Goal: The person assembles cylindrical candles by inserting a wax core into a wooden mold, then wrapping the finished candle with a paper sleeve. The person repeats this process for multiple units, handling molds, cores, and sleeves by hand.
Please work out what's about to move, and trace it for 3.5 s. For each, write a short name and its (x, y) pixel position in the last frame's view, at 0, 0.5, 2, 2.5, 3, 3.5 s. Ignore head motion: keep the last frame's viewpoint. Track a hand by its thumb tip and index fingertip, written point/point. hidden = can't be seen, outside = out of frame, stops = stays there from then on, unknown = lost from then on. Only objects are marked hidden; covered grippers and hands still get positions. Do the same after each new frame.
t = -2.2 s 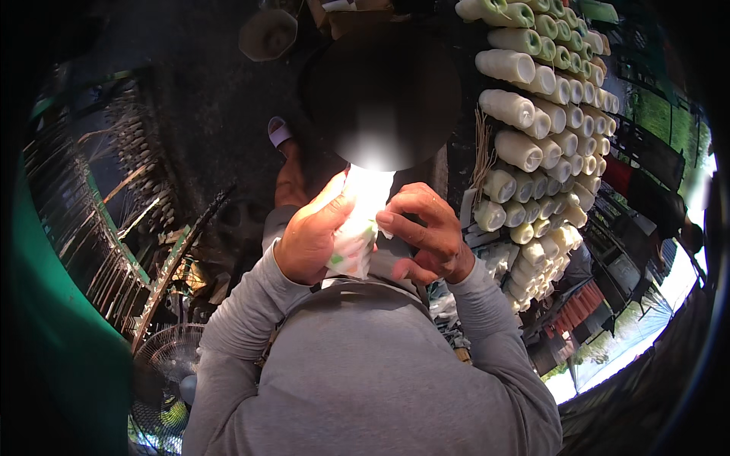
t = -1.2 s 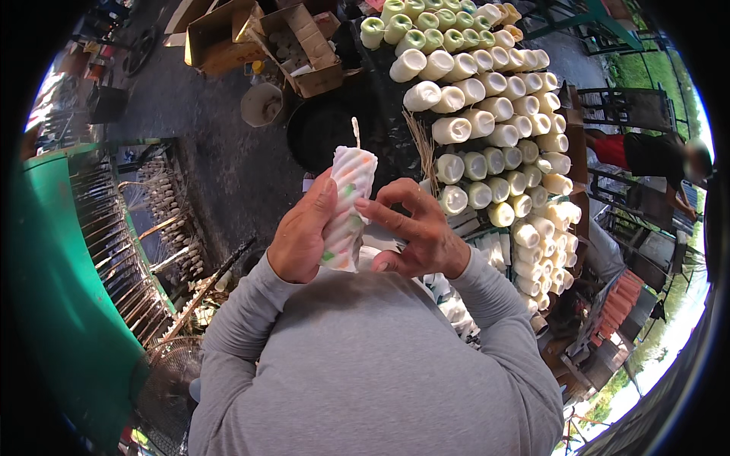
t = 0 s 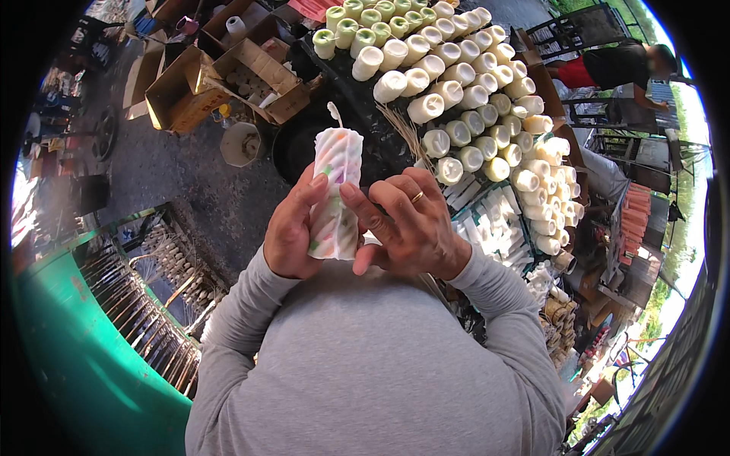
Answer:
white spiral candle with colored flecks: (335, 194) (332, 194) (319, 174) stops
left hand: (314, 174)/(342, 154) (308, 177)/(334, 151) (271, 159)/(299, 125) (282, 166)/(295, 121) (298, 172)/(300, 124) (291, 174)/(292, 123)
right hand: (350, 270)/(345, 187) (346, 280)/(357, 186) (365, 257)/(350, 182) (340, 254)/(339, 168) (330, 239)/(344, 159) (332, 239)/(339, 164)

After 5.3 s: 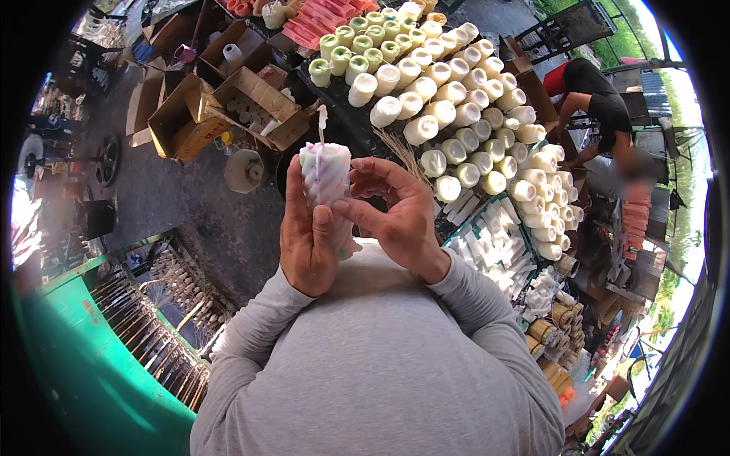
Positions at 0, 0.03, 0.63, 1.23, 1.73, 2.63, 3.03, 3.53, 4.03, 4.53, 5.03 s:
white spiral candle with colored flecks: (328, 194) (329, 193) (310, 184) (269, 184) (293, 197) (526, 321) (539, 357) (533, 382) (530, 387) (533, 373) (573, 357)
left hand: (321, 205)/(291, 154) (322, 205)/(292, 154) (286, 175)/(304, 156) (250, 165)/(279, 166) (263, 187)/(309, 154) (531, 300)/(526, 300) (545, 339)/(538, 339) (538, 369)/(532, 366) (525, 388)/(530, 376) (534, 372)/(536, 358) (532, 370)/(533, 358)
right hand: (341, 206)/(352, 168) (341, 203)/(352, 167) (348, 182)/(352, 179) (300, 219)/(315, 216) (360, 246)/(359, 228) (499, 339)/(499, 333) (510, 367)/(511, 371) (512, 397)/(510, 400) (518, 391)/(524, 382) (528, 374)/(528, 362) (572, 347)/(574, 349)

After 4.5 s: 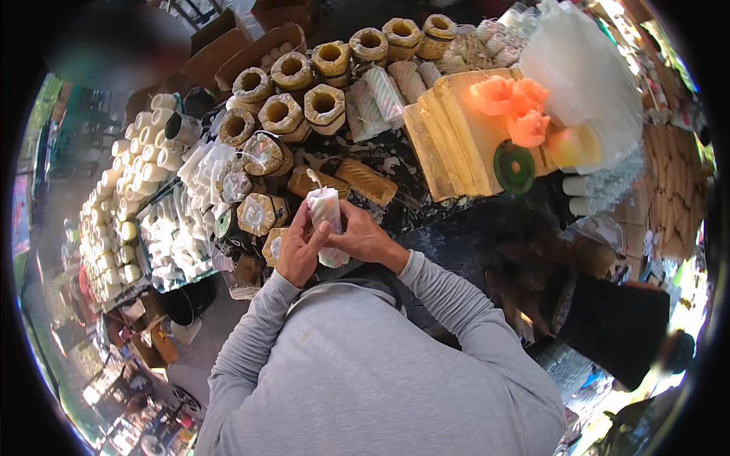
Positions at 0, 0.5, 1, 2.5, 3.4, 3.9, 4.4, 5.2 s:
white spiral candle with colored flecks: (327, 223) (394, 67) (415, 70) (401, 81) stops
yellow grooved mold section: (317, 182) (317, 182) (317, 182) (319, 187) (346, 195) (355, 236) (357, 241) (360, 226)
left hand: (323, 222)/(314, 197) (306, 231)/(298, 212) (270, 262)/(258, 250) (348, 239)/(331, 233) (355, 208)/(334, 189) (353, 245)/(346, 229) (355, 252)/(346, 229) (366, 228)/(338, 223)
right hand: (317, 239)/(326, 211) (382, 64)/(409, 51) (399, 70)/(419, 64) (320, 185)/(325, 169) (350, 192)/(347, 182) (358, 207)/(354, 204) (354, 213)/(351, 213) (359, 206)/(357, 207)

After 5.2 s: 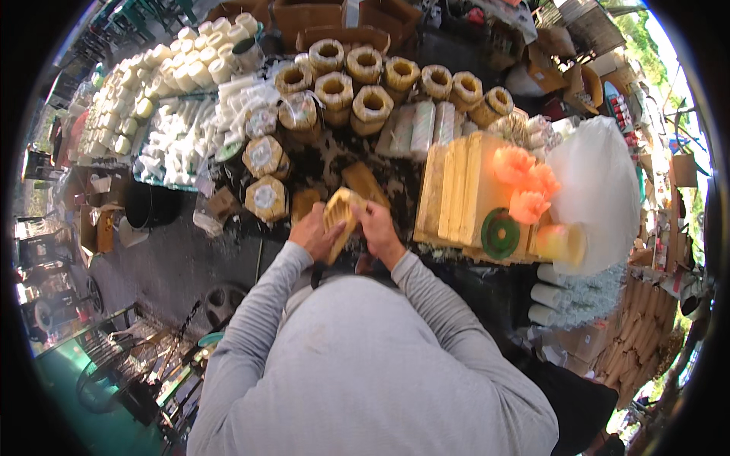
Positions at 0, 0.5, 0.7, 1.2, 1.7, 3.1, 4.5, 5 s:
yellow grooved mold section: (340, 223) (321, 219) (326, 220) (340, 228) (354, 231) (374, 243) (340, 215) hidden
yellow grooved mold section: (305, 205) (305, 205) (305, 205) (305, 205) (305, 205) (305, 205) (313, 219) (324, 218)
small metal knife: hidden hidden hidden (392, 232) (388, 246) (399, 251) hidden hidden
left hand: (346, 226)/(324, 210) (327, 248)/(332, 203) (333, 247)/(332, 203) (344, 250)/(348, 213) (350, 250)/(361, 214) (366, 261)/(383, 231) (311, 238)/(297, 238) (316, 245)/(309, 244)
right hand: (350, 205)/(347, 206) (379, 219)/(386, 200) (384, 221)/(391, 202) (389, 251)/(389, 242) (389, 268)/(388, 240) (403, 258)/(403, 247) (340, 214)/(353, 213) (337, 214)/(331, 212)

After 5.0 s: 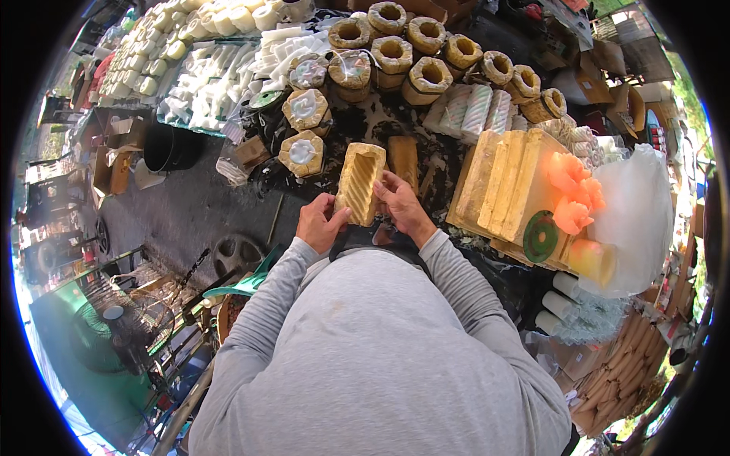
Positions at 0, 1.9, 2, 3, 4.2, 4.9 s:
yellow grooved mold section: hidden (370, 188) (370, 187) (377, 179) (369, 193) (352, 190)
yellow grooved mold section: (360, 184) (325, 208) (325, 207) (348, 185) (342, 198) (327, 199)
left hand: (347, 211)/(339, 208) (328, 220)/(327, 196) (327, 219)/(327, 195) (353, 193)/(356, 159) (323, 165)/(360, 165) (302, 172)/(341, 167)
right hand: (374, 181)/(368, 178) (374, 181)/(384, 167) (374, 179)/(384, 164) (371, 184)/(380, 148) (384, 168)/(365, 169) (401, 188)/(419, 176)

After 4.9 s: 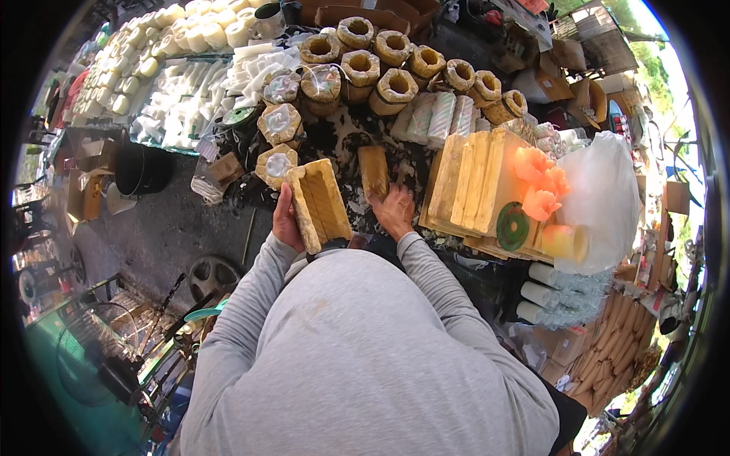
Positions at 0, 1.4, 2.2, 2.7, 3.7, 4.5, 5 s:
yellow grooved mold section: (327, 201) (320, 209) (316, 210) (315, 212) (318, 207) stops
yellow grooved mold section: (305, 210) (298, 216) stops
right hand: (372, 197)/(389, 184) (375, 177)/(376, 176) (368, 177)/(383, 167) (366, 172)/(378, 171) (393, 169)/(392, 164) (375, 170)/(381, 175) (373, 176)/(387, 172)

